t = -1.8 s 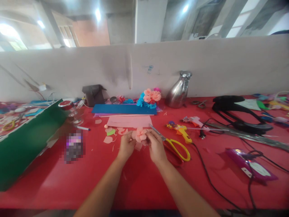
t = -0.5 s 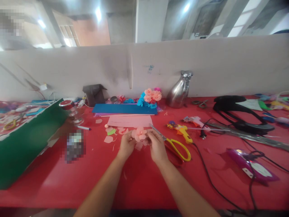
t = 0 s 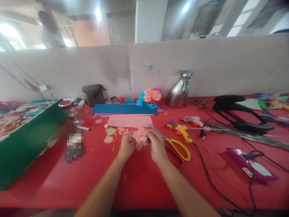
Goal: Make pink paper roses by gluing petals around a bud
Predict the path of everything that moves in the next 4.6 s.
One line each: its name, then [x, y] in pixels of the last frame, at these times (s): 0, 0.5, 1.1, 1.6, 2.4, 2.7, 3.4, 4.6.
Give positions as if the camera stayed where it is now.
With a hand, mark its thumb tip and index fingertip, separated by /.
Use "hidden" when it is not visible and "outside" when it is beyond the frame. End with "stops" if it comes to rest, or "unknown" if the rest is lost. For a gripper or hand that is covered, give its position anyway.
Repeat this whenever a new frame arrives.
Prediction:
pink paper rose: [141, 135] [140, 135] [132, 130] [137, 134] [135, 133] [135, 133] [132, 131] [120, 125]
left hand: [138, 140]/[143, 141] [139, 138]/[142, 139] [138, 134]/[138, 132] [138, 137]/[141, 136] [138, 136]/[139, 137] [137, 136]/[140, 138] [136, 135]/[136, 136] [127, 127]/[127, 127]
right hand: [146, 131]/[145, 136] [150, 129]/[149, 135] [149, 129]/[146, 134] [145, 131]/[144, 137] [144, 132]/[143, 140] [141, 135]/[142, 142] [147, 131]/[145, 136] [142, 131]/[140, 136]

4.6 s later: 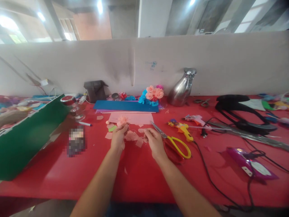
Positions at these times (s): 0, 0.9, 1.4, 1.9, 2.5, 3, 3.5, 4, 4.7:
pink paper rose: [122, 122] [131, 123] [132, 123] [133, 124] [129, 122] [132, 123] stops
yellow hot glue gun: [183, 128] [182, 127] [177, 127] [169, 126] [165, 126] [154, 126] [148, 130] stops
left hand: [129, 124]/[129, 124] [134, 127]/[132, 130] [134, 128]/[133, 130] [135, 128]/[132, 131] [131, 127]/[130, 129] [133, 127]/[131, 131] stops
right hand: [144, 129]/[142, 133] [184, 132]/[186, 127] unknown

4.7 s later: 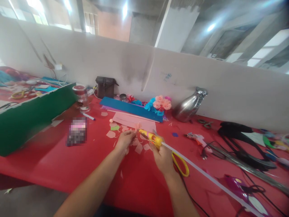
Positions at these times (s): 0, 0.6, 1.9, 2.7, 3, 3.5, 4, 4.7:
pink paper rose: [137, 127] [137, 128] [138, 127] [117, 114] [111, 112] [114, 112] [136, 128] [141, 132]
yellow hot glue gun: [153, 139] [151, 138] [153, 139] [177, 142] [184, 143] stops
pink paper petal: [139, 148] [139, 148] [139, 148] [139, 148] [139, 148] [138, 149] [137, 135] [139, 135]
left hand: [139, 131]/[136, 135] [139, 132]/[136, 135] [139, 131]/[136, 134] [120, 119]/[119, 120] [115, 118]/[114, 118] [116, 118]/[116, 118] [135, 131]/[134, 134] [139, 137]/[138, 138]

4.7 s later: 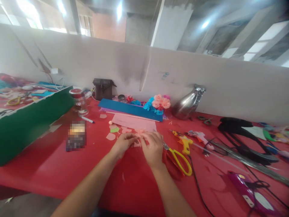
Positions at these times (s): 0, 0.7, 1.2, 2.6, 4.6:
pink paper petal: [139, 136] [140, 137] [140, 136] [145, 138] hidden

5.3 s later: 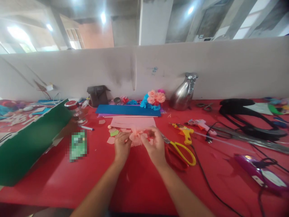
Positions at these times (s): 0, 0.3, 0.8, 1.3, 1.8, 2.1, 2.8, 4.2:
left hand: [133, 135]/[135, 138] [134, 135]/[136, 140] [134, 136]/[135, 139] [134, 136]/[136, 140] [133, 140]/[138, 141] [133, 139]/[137, 143] stops
right hand: [143, 134]/[145, 130] [141, 138]/[140, 136] [139, 142]/[133, 138] [146, 135]/[143, 133] [145, 132]/[143, 132] [144, 133]/[142, 134] stops

